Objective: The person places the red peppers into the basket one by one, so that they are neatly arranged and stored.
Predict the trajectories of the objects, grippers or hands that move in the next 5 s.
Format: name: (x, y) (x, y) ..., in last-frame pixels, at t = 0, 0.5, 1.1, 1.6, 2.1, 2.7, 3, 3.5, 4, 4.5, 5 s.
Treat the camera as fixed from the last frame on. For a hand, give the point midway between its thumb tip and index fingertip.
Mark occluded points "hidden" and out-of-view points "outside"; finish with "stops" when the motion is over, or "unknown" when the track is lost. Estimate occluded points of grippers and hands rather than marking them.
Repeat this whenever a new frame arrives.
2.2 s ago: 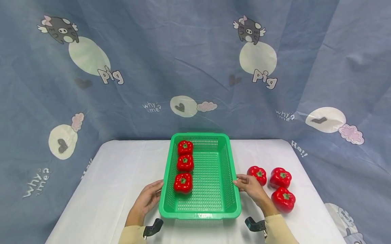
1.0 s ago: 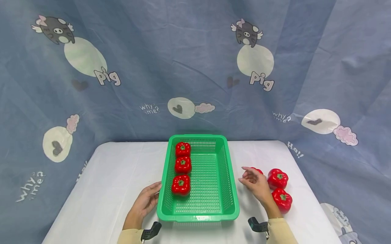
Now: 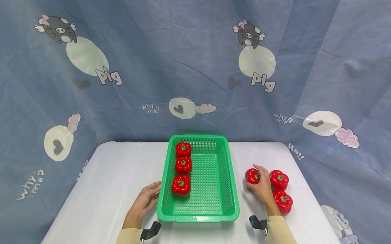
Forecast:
red bell pepper: (253, 177) (252, 176) (250, 178) (249, 177) (249, 172) (248, 162) (245, 159) (240, 152) (228, 149) (221, 147) (213, 149)
right hand: (244, 173) (244, 174) (243, 177) (241, 176) (241, 170) (240, 160) (237, 157) (232, 151) (220, 148) (212, 145) (205, 147)

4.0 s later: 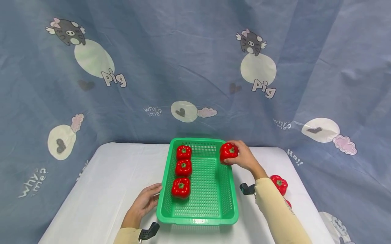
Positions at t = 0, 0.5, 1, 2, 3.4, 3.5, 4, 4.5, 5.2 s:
red bell pepper: (229, 152) (222, 150) (214, 152) (205, 155) stops
right hand: (220, 151) (213, 149) (206, 150) (198, 153) (197, 152) (198, 152) (203, 152) (211, 156) (227, 165)

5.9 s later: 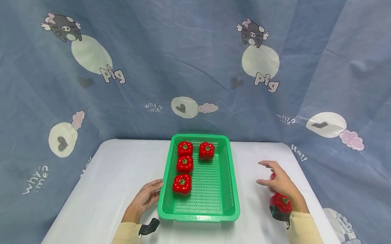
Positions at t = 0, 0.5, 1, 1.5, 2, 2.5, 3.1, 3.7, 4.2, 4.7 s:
red bell pepper: (280, 203) (280, 203) (280, 203) (280, 203) (282, 203) (281, 203) (274, 200) (265, 190) (260, 180) (255, 169)
right hand: (251, 171) (259, 177) (267, 185) (271, 194) (271, 197) (272, 199) (265, 196) (258, 187) (253, 177) (247, 166)

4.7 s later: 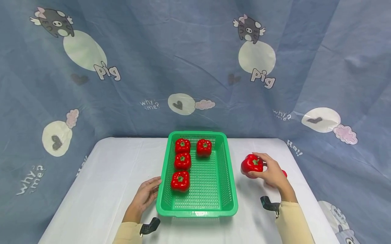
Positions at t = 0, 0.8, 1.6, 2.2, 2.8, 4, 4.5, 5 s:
red bell pepper: (252, 165) (241, 156) (228, 152) (222, 151) (215, 153) (209, 160) (207, 162) (205, 163)
right hand: (245, 162) (234, 153) (221, 149) (215, 149) (208, 150) (201, 158) (199, 161) (198, 161)

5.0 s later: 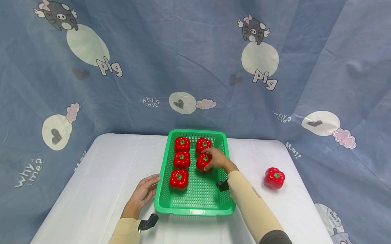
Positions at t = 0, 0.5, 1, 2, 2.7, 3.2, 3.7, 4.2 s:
right hand: (197, 160) (198, 161) (199, 159) (226, 156) (250, 164) (260, 170) (263, 173) (266, 174)

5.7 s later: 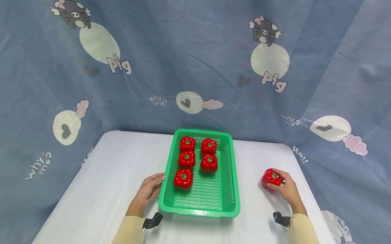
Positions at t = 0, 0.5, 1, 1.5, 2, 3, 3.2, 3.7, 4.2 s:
red bell pepper: (272, 180) (267, 175) (262, 169) (254, 163) (249, 163) (237, 164) (234, 163) (227, 166) (222, 168)
right hand: (263, 176) (260, 172) (255, 165) (247, 159) (242, 159) (229, 160) (227, 161) (220, 162) (214, 165)

